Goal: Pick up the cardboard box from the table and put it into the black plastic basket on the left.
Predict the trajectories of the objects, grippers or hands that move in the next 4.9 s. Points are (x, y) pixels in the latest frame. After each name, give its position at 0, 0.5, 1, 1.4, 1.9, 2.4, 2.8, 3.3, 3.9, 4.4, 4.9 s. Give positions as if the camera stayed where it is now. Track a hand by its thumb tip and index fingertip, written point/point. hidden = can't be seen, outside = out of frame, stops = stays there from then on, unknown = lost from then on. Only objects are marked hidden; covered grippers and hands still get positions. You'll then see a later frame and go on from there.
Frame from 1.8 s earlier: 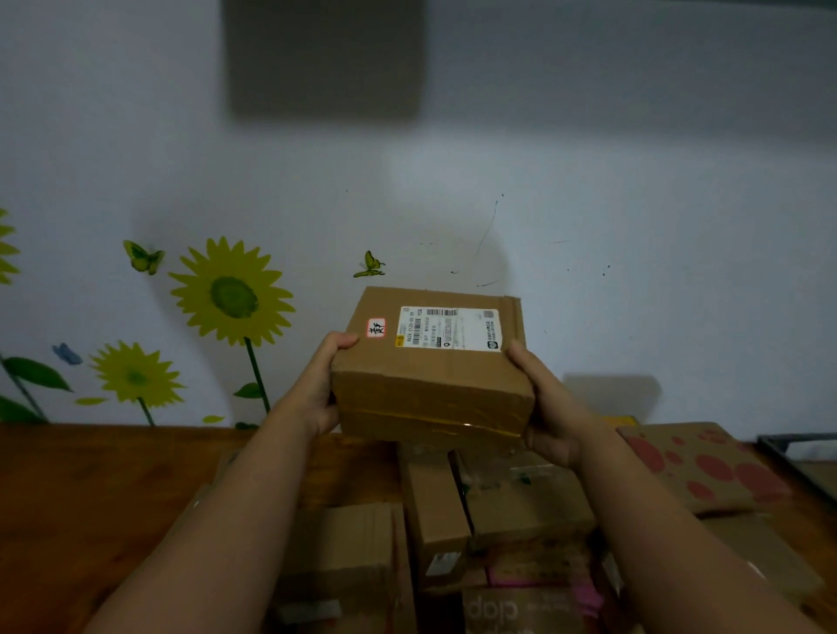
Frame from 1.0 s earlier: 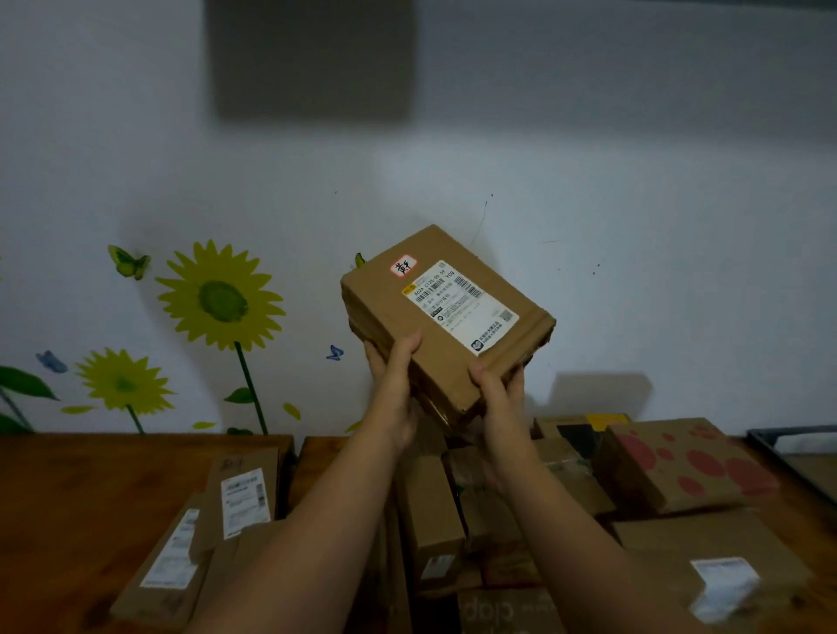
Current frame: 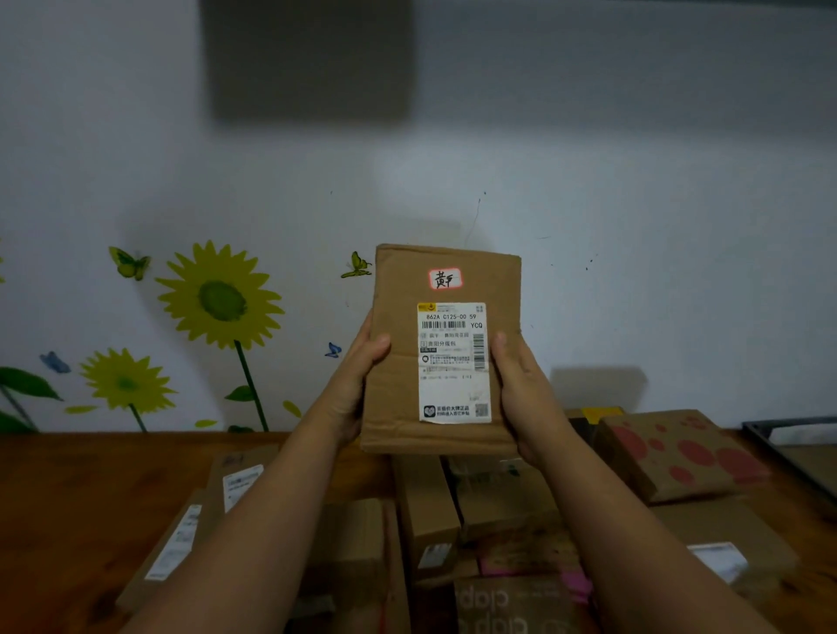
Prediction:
cardboard box with yellow tape and white label: (442, 350) (483, 367) (642, 426) outside outside outside outside outside outside outside outside
left hand: (398, 338)/(401, 322) (422, 334)/(449, 349) (572, 369)/(599, 389) outside outside outside outside outside outside outside outside
right hand: (496, 327)/(480, 321) (544, 354)/(537, 335) (730, 436)/(722, 411) outside unknown

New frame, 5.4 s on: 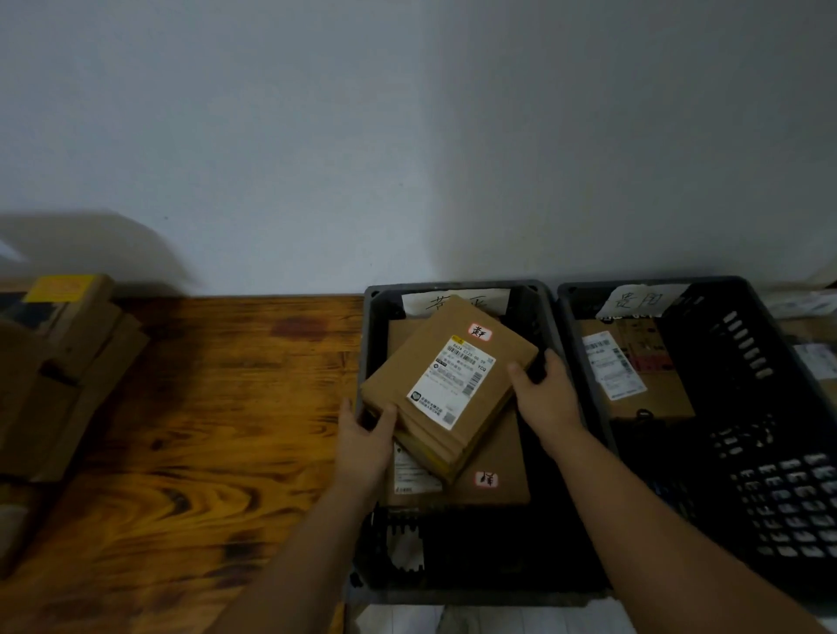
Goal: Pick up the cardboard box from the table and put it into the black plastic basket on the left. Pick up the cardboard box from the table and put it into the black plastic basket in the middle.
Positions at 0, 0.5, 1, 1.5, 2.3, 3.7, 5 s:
cardboard box with yellow tape and white label: (450, 386) (452, 354) (439, 321) (439, 322) (439, 328) hidden hidden
left hand: (396, 405)/(350, 390) (416, 377)/(391, 345) (389, 328)/(363, 303) (388, 321)/(369, 287) (379, 354)/(376, 318) unknown
right hand: (513, 361)/(550, 345) (503, 360)/(517, 349) (479, 343)/(501, 331) (483, 338)/(516, 313) (439, 336)/(448, 307) unknown

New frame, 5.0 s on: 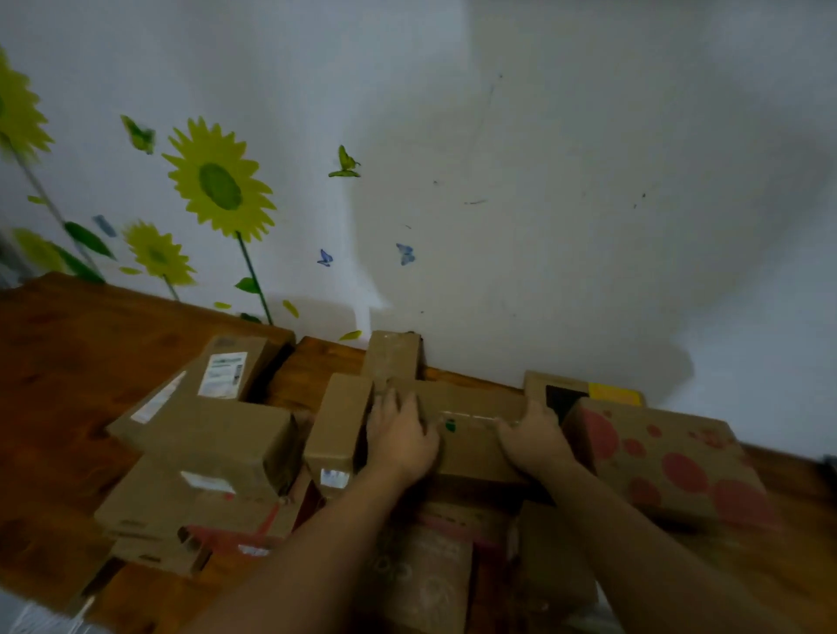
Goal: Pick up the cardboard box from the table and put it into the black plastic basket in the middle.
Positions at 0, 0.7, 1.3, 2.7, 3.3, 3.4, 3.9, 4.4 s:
cardboard box with green-marked tape and red print: (464, 431) (476, 403) (504, 333) (532, 328) (539, 324) (541, 313) (525, 291) (527, 281)
left hand: (434, 416)/(410, 388) (436, 378)/(415, 351) (435, 274)/(436, 292) (478, 283)/(462, 281) (467, 247)/(470, 271) (462, 243)/(469, 274) (454, 263)/(439, 267) (447, 255)/(427, 258)
right hand: (494, 417)/(527, 400) (509, 381)/(540, 367) (576, 307)/(579, 310) (632, 268)/(619, 302) (625, 291)/(625, 302) (622, 299)/(636, 292) (607, 285)/(616, 296) (593, 296)/(590, 288)

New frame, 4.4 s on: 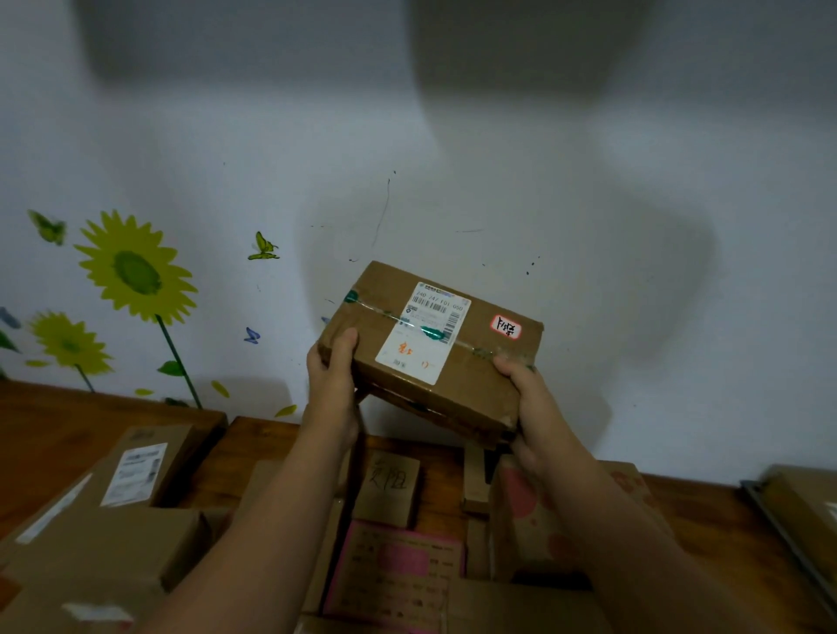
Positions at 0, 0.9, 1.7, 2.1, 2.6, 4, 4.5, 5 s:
cardboard box with green-marked tape and red print: (432, 350) (423, 331) (449, 339) (503, 354) (758, 457) hidden hidden outside
left hand: (353, 333)/(337, 335) (394, 348)/(369, 328) (428, 376)/(414, 355) (475, 390)/(472, 374) (702, 488)/(668, 444) unknown
right hand: (491, 360)/(492, 351) (493, 344)/(498, 346) (537, 346)/(545, 333) (594, 364)/(590, 355) outside unknown

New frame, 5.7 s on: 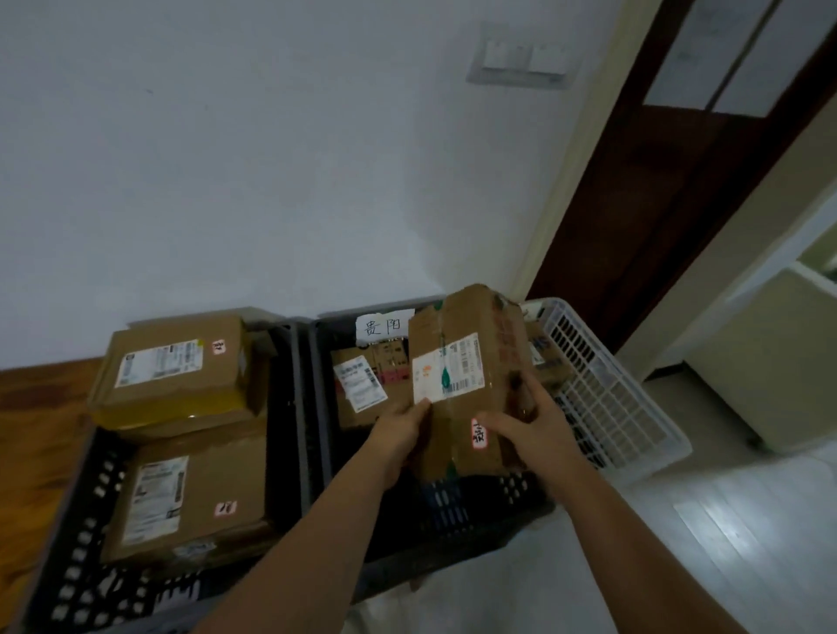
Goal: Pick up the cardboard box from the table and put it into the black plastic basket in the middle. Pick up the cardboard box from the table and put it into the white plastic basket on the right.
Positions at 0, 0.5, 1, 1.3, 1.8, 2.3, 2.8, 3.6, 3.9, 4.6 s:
cardboard box with green-marked tape and red print: (471, 382) (447, 348) (444, 347) (435, 344) (435, 362) (433, 373) (433, 371) (444, 365) (460, 375) hidden
left hand: (431, 401)/(435, 402) (428, 397)/(438, 392) (419, 393)/(406, 387) (422, 416)/(405, 381) (410, 423)/(408, 375) (413, 419)/(415, 385) (417, 422)/(417, 387) (411, 399)/(396, 359) (382, 352)/(359, 313) outside
right hand: (469, 408)/(506, 364) (429, 387)/(471, 342) (423, 387)/(457, 347) (415, 384)/(445, 348) (414, 399)/(443, 367) (422, 411)/(438, 381) (428, 405)/(428, 376) (431, 370)/(431, 348) (386, 332)/(383, 304) outside

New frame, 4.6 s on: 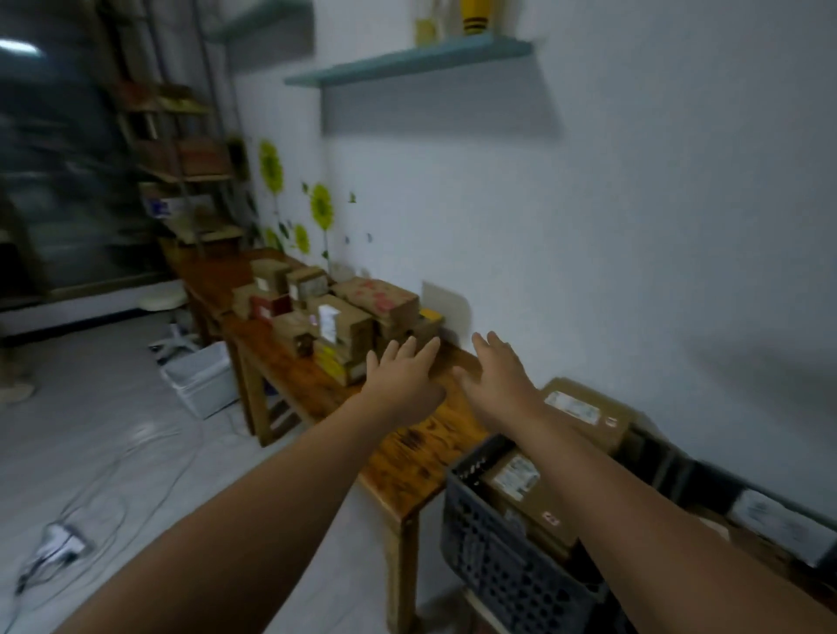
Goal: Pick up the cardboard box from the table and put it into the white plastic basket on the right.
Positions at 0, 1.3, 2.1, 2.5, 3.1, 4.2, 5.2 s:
cardboard box with red dots: (377, 301) (377, 301) (377, 301) (384, 308) (380, 292) (369, 264) (363, 253)
left hand: (449, 379)/(438, 332) (301, 273)/(297, 259) (341, 277)/(344, 276) (364, 277)/(364, 289) (365, 267)/(370, 279) (349, 239)/(354, 245) (340, 216)/(354, 220)
right hand: (455, 362)/(476, 328) (314, 267)/(332, 267) (378, 288)/(401, 292) (394, 292)/(413, 310) (387, 284)/(395, 297) (389, 240)/(388, 258) (387, 232)/(374, 244)

